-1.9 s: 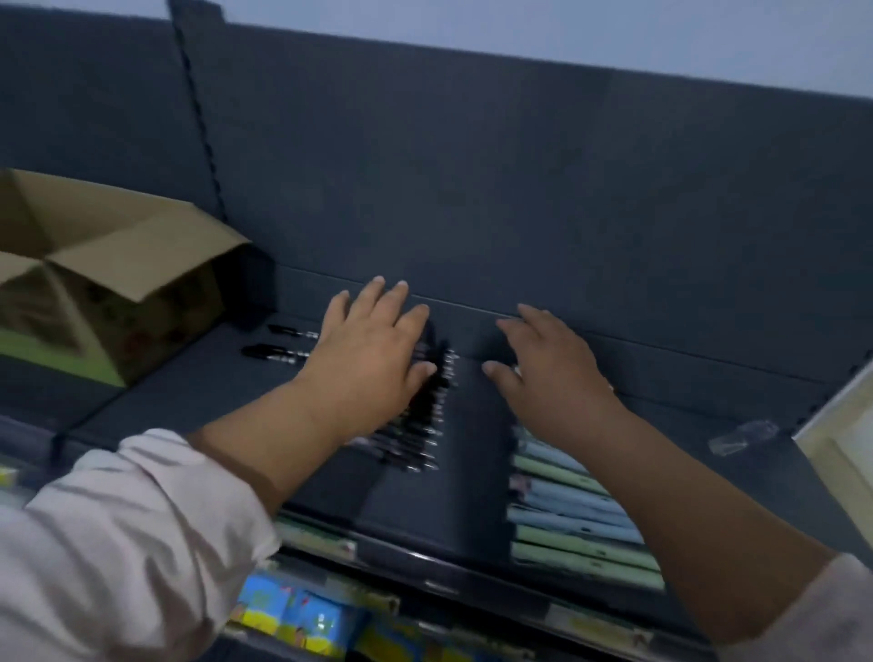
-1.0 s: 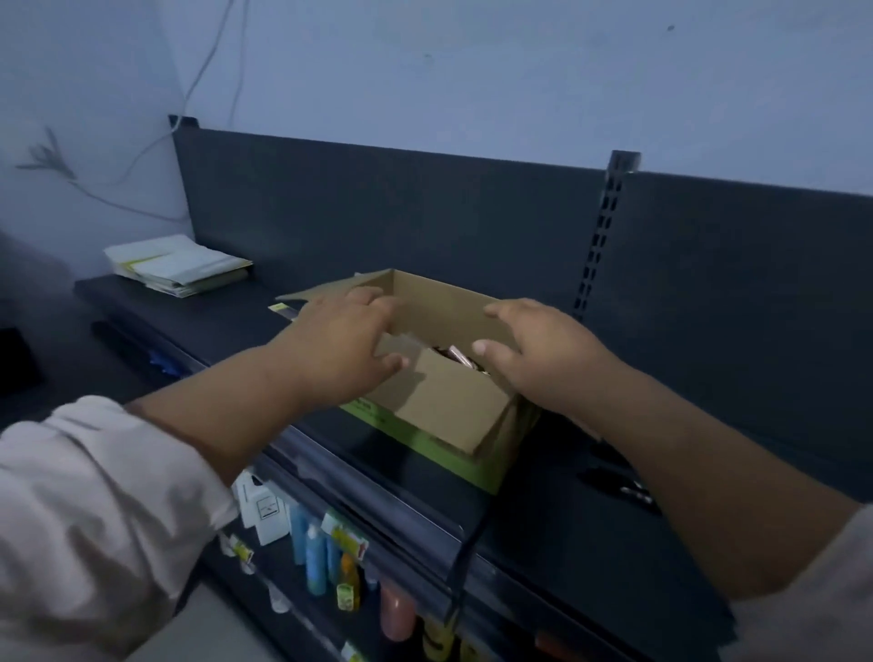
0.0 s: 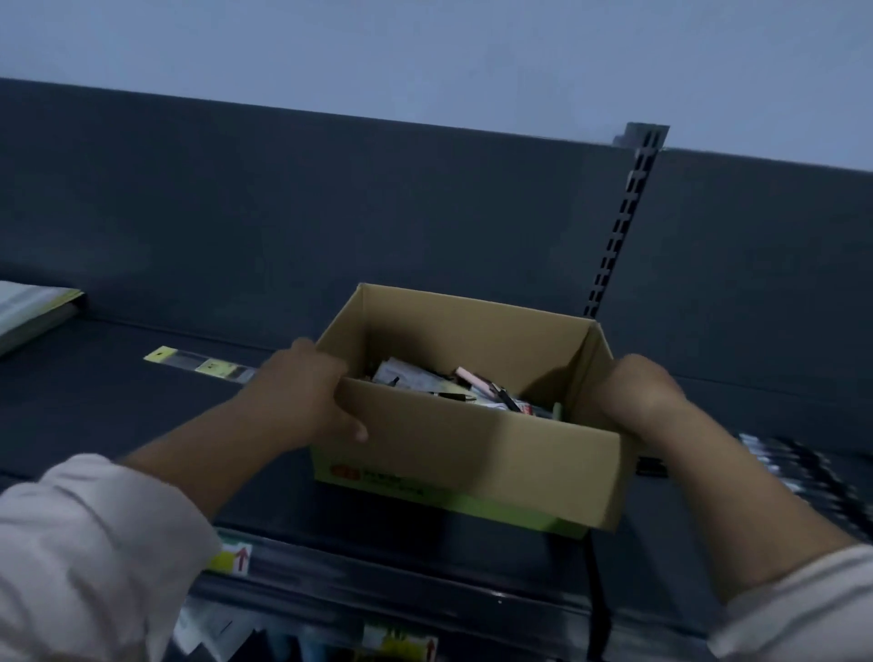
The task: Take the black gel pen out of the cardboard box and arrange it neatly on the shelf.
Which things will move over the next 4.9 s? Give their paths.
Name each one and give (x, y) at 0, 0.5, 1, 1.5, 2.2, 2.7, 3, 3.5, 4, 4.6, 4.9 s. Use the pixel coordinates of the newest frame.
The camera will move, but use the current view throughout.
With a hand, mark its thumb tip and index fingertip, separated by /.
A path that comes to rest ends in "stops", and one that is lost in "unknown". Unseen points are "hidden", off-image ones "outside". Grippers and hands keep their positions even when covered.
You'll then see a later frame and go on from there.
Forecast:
open cardboard box: (467, 407) (474, 352) (482, 359) (489, 364) (502, 363) (506, 370) (498, 381) (482, 388) stops
light blue pen: hidden (391, 405) (391, 405) (391, 405) (391, 405) (405, 383) (421, 352) (457, 312) (458, 296) (496, 310) (606, 264)
bunch of black gel pens: hidden hidden hidden hidden hidden hidden hidden (427, 334) (439, 330) (434, 354) (480, 390)
clear gel pen with black grip: hidden hidden hidden hidden hidden hidden hidden hidden (537, 410) (564, 428) (576, 415)
left hand: (366, 438)/(330, 402) (363, 460)/(293, 339) (366, 471)/(302, 360) (370, 469)/(334, 339) (374, 466)/(326, 336) (380, 465)/(335, 328) (377, 469)/(332, 326) (419, 373)/(399, 312) (465, 307)/(488, 325) (443, 323)/(454, 329) (528, 344)/(516, 358)
right hand: (608, 391)/(606, 402) (623, 393)/(628, 387) (612, 405)/(620, 410) (623, 401)/(640, 397) (387, 427)/(417, 389) (419, 415)/(423, 387) (434, 391)/(436, 380) (454, 356)/(454, 347) (451, 346)/(439, 340) (496, 351)/(486, 349) (577, 274)/(570, 293)

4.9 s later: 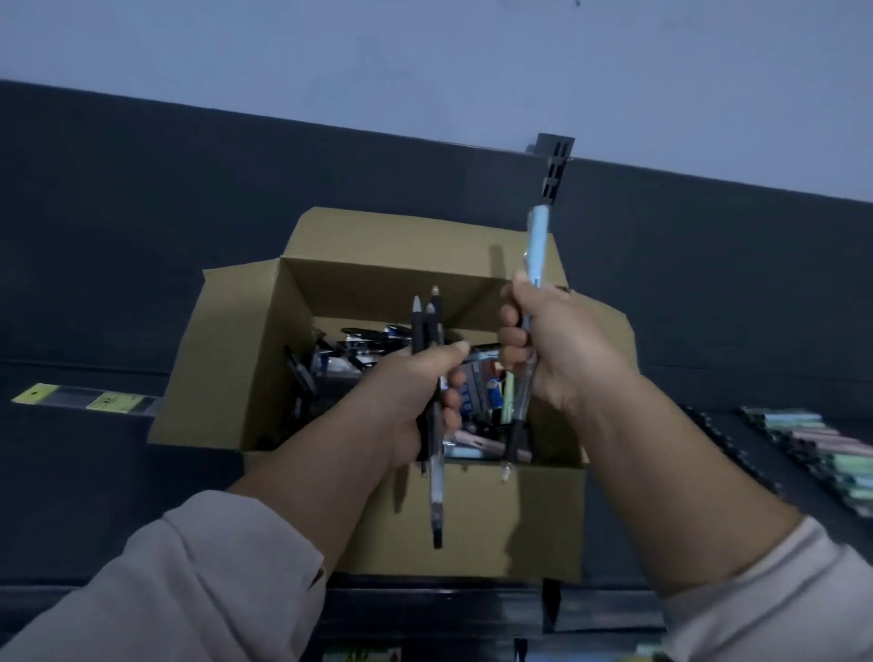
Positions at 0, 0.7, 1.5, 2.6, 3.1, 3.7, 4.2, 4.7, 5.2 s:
light blue pen: (535, 266) (865, 397) outside hidden hidden hidden hidden hidden hidden
bunch of black gel pens: (430, 396) (742, 477) outside (839, 475) (781, 504) (712, 503) (699, 495) (698, 483) (709, 485)
clear gel pen with black grip: (520, 410) (780, 465) outside (851, 440) (789, 427) (739, 467) hidden hidden hidden
left hand: (471, 346)/(461, 361) (807, 485)/(787, 469) outside (846, 449)/(851, 452) (798, 468)/(789, 473) (735, 472)/(722, 474) (690, 447)/(694, 461) (689, 440)/(696, 452) (712, 451)/(721, 457)
right hand: (510, 277)/(506, 295) (847, 404)/(839, 392) outside (830, 417)/(843, 419) (761, 417)/(773, 413) (741, 474)/(735, 478) (726, 467)/(703, 442) (758, 520)/(748, 502) (738, 433)/(742, 430)

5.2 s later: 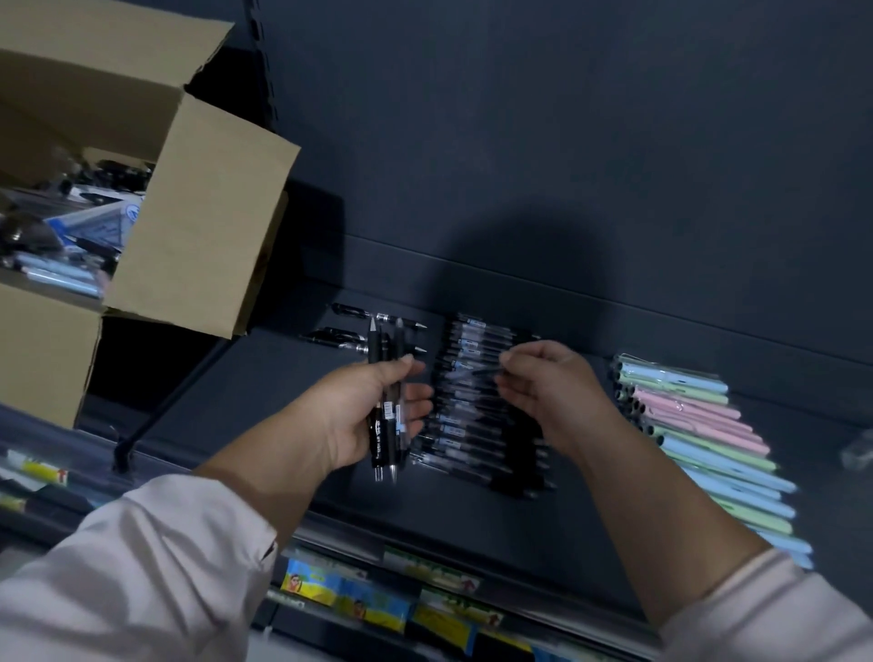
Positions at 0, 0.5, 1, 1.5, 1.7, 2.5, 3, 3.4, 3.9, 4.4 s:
bunch of black gel pens: (386, 399) (409, 419) (380, 353) (383, 364) (357, 353) (376, 352) (328, 337) (340, 366) hidden hidden
left hand: (415, 361)/(429, 373) (450, 387)/(469, 399) (395, 356)/(382, 367) (383, 380)/(375, 331) (349, 388)/(333, 331) (351, 355)/(356, 362) (331, 346)/(327, 348) (338, 371)/(350, 378) (371, 335)/(369, 298) (60, 264)/(82, 213)
right hand: (498, 357)/(507, 355) (458, 334)/(454, 328) (555, 360)/(552, 355) (393, 362)/(388, 352) (382, 351)/(380, 345) (400, 350)/(407, 333) (445, 332)/(453, 328) (381, 358)/(382, 351) (404, 308)/(398, 288) (136, 228)/(134, 189)

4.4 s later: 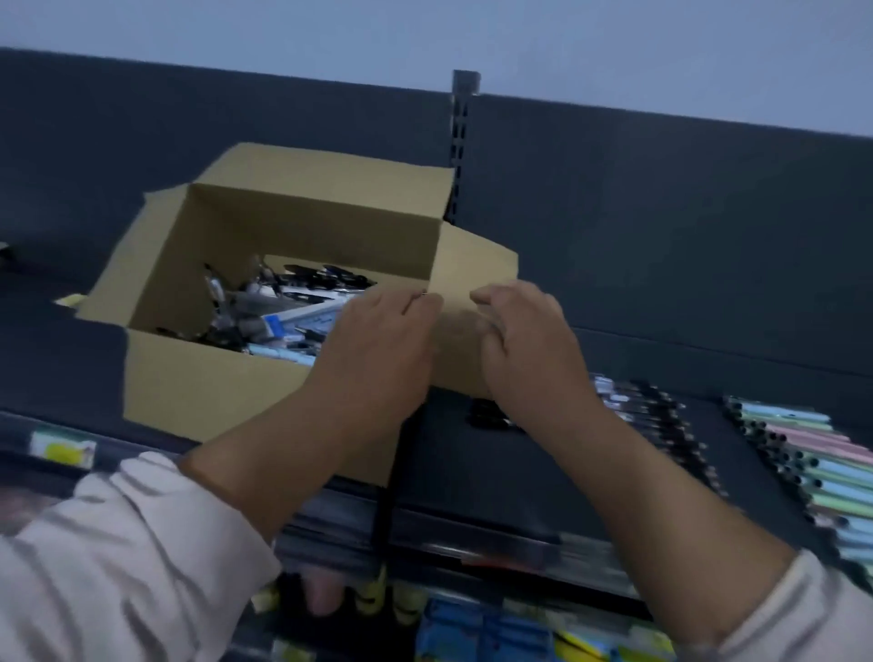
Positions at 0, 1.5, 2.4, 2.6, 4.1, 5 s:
pink pen: hidden hidden (298, 280) (276, 267) (298, 241) (523, 337)
light blue pen: hidden hidden (288, 281) (268, 252) (290, 234) (510, 338)
handful of black gel pens: hidden (251, 308) (198, 203) (177, 189) (198, 218) (496, 348)
clear gel pen with black grip: hidden hidden hidden hidden (383, 259) (600, 374)
left hand: (413, 350)/(423, 312) (233, 371)/(234, 353) (236, 298)/(279, 289) (267, 286)/(298, 273) (293, 294)/(299, 275) (537, 396)/(537, 389)
right hand: (489, 321)/(470, 294) (317, 364)/(321, 340) (279, 257)/(275, 239) (262, 233)/(260, 213) (387, 245)/(374, 243) (595, 364)/(610, 363)

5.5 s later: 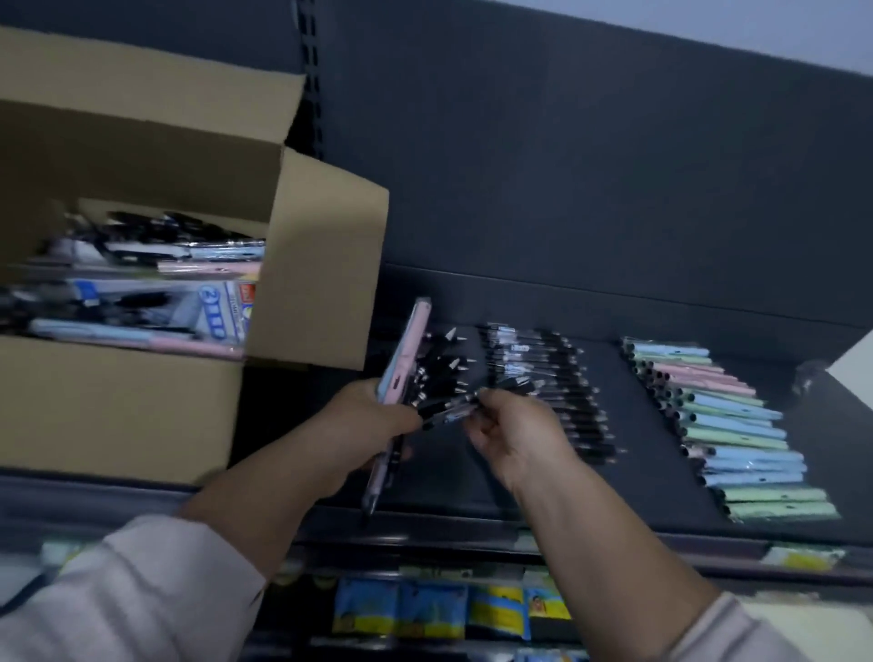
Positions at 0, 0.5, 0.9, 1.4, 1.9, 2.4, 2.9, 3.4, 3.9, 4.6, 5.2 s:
pink pen: (404, 366) (401, 374) (466, 396) (371, 386) (389, 397) (373, 405) (414, 398) (479, 386) (515, 388) (601, 363) (652, 383)
light blue pen: (390, 371) (388, 387) (374, 392) (356, 396) (375, 395) (358, 402) (401, 398) (468, 376) (498, 375) (550, 373) (615, 389)
handful of black gel pens: (420, 396) (419, 414) (454, 454) (367, 463) (406, 438) (396, 416) stops
clear gel pen with black grip: (484, 400) (471, 436) (516, 438) (506, 416) (484, 424) (498, 409) (486, 399) (568, 423) (616, 405) hidden hidden
left hand: (417, 417)/(414, 409) (428, 434)/(424, 430) (477, 466)/(474, 461) (392, 442)/(398, 429) (420, 438)/(412, 432) (402, 439)/(395, 441) (443, 433)/(441, 436) (506, 419)/(493, 405) (523, 395)/(519, 397) (558, 390)/(554, 401) (607, 365)/(621, 367)
right hand: (469, 399)/(475, 391) (459, 426)/(467, 407) (494, 418)/(505, 409) (483, 403)/(492, 398) (469, 417)/(474, 400) (487, 390)/(491, 391) (465, 387)/(470, 375) (550, 400)/(559, 397) (597, 383)/(607, 382) (578, 367)/(564, 368) (645, 393)/(644, 405)

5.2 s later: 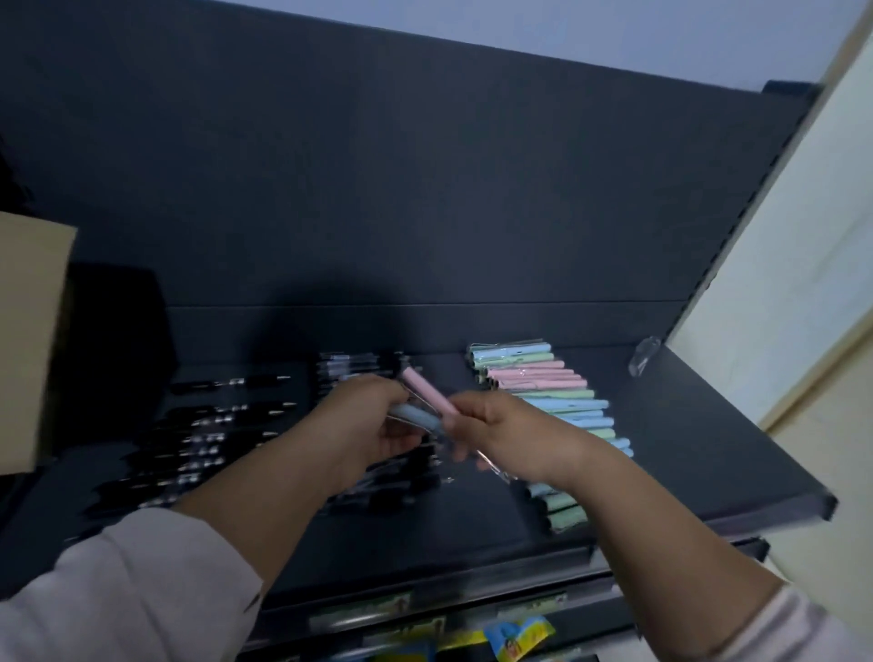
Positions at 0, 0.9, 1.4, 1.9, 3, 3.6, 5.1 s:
pink pen: (443, 407) (518, 377) hidden hidden hidden hidden hidden
left hand: (405, 392)/(420, 391) (513, 369)/(473, 338) (394, 412)/(345, 345) outside outside outside outside
right hand: (439, 419)/(437, 432) (524, 360)/(506, 338) (396, 387)/(372, 360) outside outside outside outside

